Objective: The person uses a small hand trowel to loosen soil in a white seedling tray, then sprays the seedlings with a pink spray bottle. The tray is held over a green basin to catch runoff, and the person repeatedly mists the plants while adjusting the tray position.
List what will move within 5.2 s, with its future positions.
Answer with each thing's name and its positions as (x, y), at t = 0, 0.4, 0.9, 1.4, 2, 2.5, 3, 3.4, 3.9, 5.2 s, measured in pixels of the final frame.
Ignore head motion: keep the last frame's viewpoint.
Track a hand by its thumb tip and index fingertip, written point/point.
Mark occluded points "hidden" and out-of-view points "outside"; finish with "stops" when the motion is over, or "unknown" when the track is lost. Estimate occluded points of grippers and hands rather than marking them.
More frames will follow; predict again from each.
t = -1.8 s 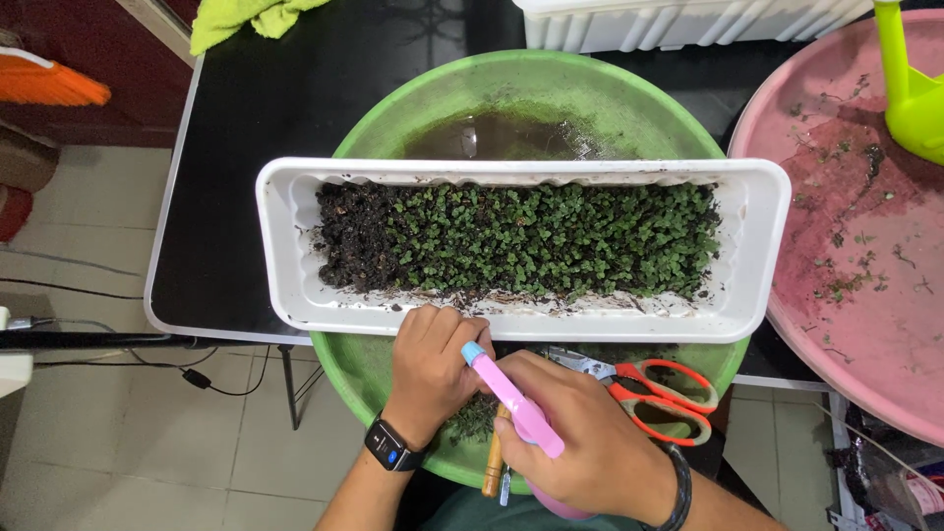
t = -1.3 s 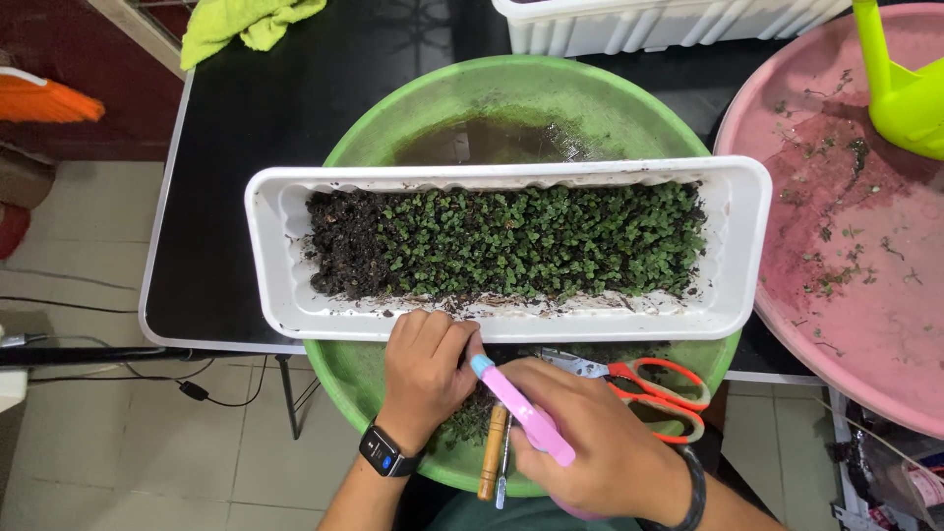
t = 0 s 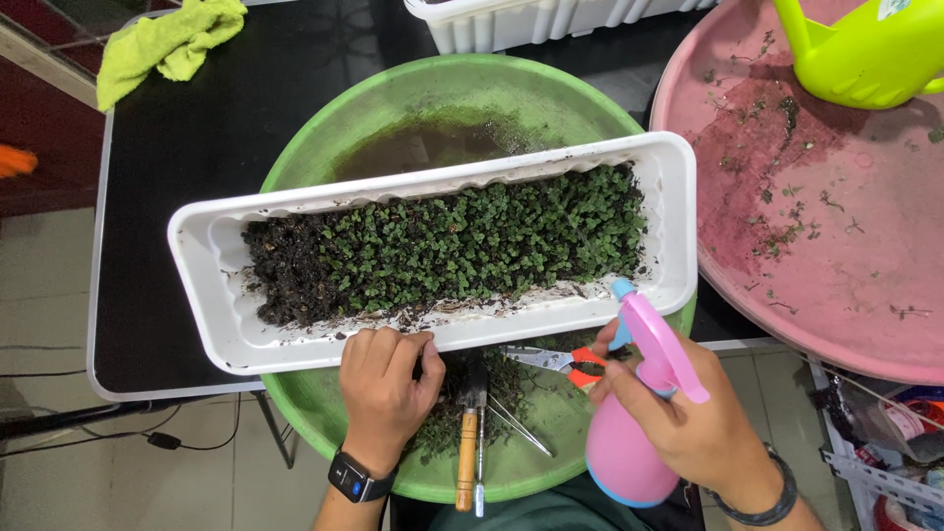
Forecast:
pink spray bottle: (642, 413) (664, 452) (649, 439) (625, 438) (564, 430) (534, 436) (517, 446) (537, 446) (594, 449) (735, 453)
left hand: (427, 338)/(423, 344) (430, 339)/(424, 344) (429, 339)/(424, 344) (436, 340)/(416, 343) (409, 351)/(420, 340) (411, 352)/(397, 347) (411, 355)/(395, 352) stops
right hand: (611, 366)/(605, 350) (586, 398)/(571, 387) (579, 385)/(570, 386) (557, 383)/(536, 369) (499, 382)/(483, 378) (466, 390)/(458, 382) (443, 407)/(443, 390) (461, 411)/(455, 389) (518, 410)/(501, 383) (673, 392)/(671, 338)

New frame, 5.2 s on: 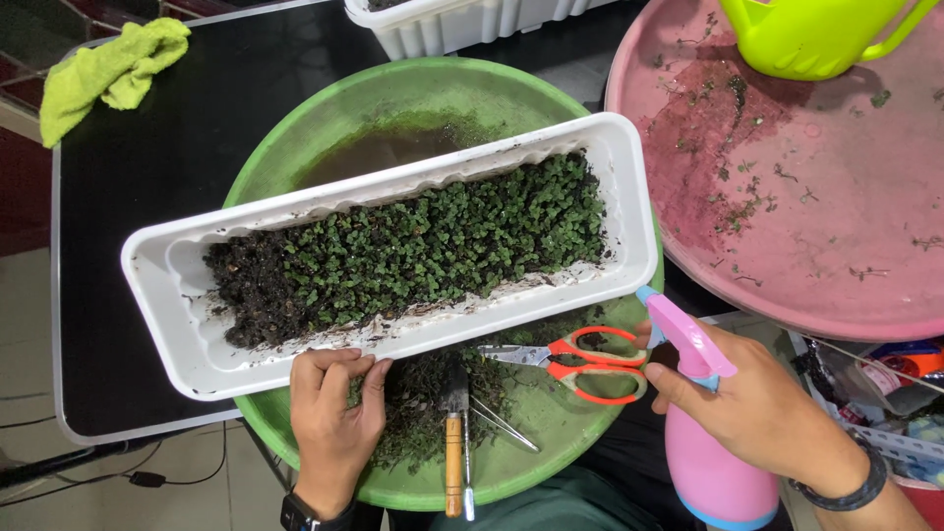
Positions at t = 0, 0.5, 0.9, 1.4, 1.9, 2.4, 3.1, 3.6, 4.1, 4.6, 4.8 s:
pink spray bottle: (710, 428) (688, 439) (612, 453) (552, 474) (611, 433) (689, 413) (659, 454) (679, 417) (631, 455) (570, 476) (553, 477)
right hand: (646, 374)/(640, 320) (623, 391)/(614, 363) (554, 420)/(537, 378) (494, 459)/(489, 421) (561, 397)/(549, 360) (643, 368)/(642, 360) (595, 424)/(572, 380) (635, 374)/(635, 318) (573, 431)/(550, 374) (519, 462)/(502, 433) (504, 470)/(477, 424)

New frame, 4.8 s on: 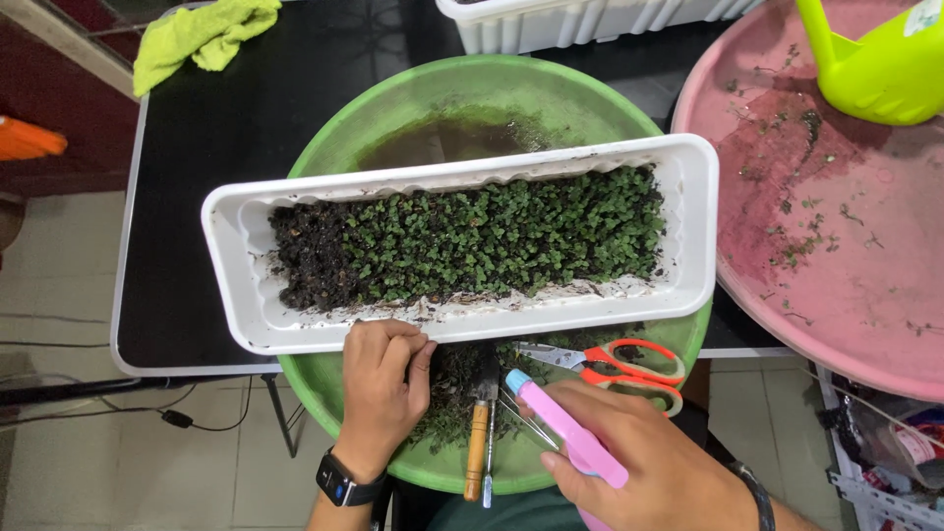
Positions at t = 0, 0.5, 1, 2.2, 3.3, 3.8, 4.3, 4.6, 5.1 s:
white seedling tray: (463, 240) (468, 244) (469, 246) (469, 245) (467, 241) (465, 216) (473, 202) stops
pink spray bottle: (596, 475) (574, 467) (578, 467) (580, 450) (611, 458) (678, 397) (730, 347) (684, 309) (662, 302)
left hand: (428, 341)/(419, 348) (427, 341)/(416, 349) (425, 345)/(422, 345) (430, 342)/(419, 346) (429, 341)/(421, 341) (427, 310)/(415, 316) (421, 283)/(414, 291) (417, 297)/(419, 278) (436, 313)/(418, 275)
right hand: (548, 460)/(523, 412) (526, 468)/(504, 406) (520, 470)/(533, 448) (507, 438)/(493, 384) (548, 442)/(532, 385) (666, 359)/(633, 373) (738, 330)/(756, 271) (692, 293)/(707, 238) (656, 293)/(682, 252)

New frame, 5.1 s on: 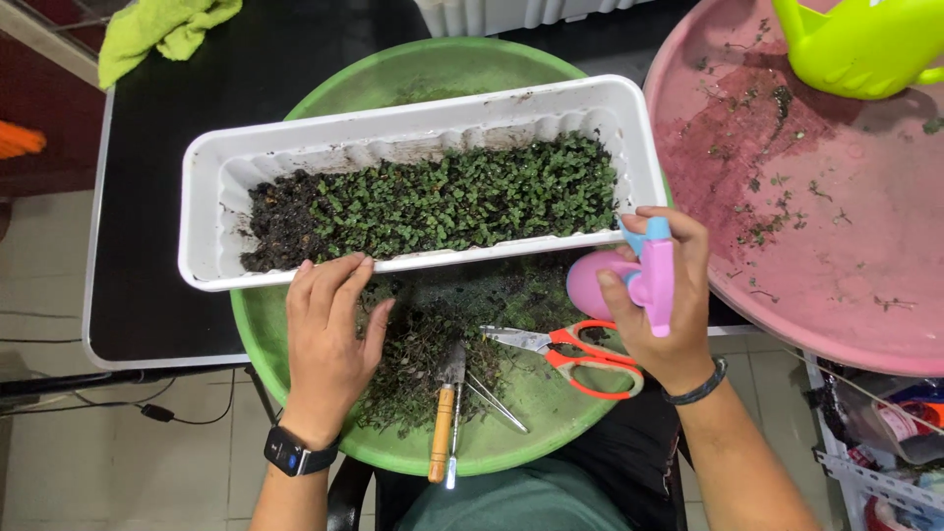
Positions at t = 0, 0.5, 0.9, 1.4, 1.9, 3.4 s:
pink spray bottle: (619, 283) (601, 269) stops
orange-handled scissors: (559, 347) (559, 347) (558, 350) (626, 369) (834, 302) (774, 267)
small wooden-handled trowel: (447, 397) (447, 397) (447, 396) (412, 383) (439, 347) (770, 360)
left hand: (393, 299)/(371, 261) (407, 344)/(382, 286) (473, 437)/(439, 395) (412, 420)/(414, 375) (442, 390)/(423, 363) (679, 484)/(702, 394)
right hand: (603, 273)/(629, 231) (598, 297)/(637, 238) (590, 382)/(586, 350) (673, 406)/(663, 368) (837, 338)/(891, 306) (721, 387)/(710, 376)

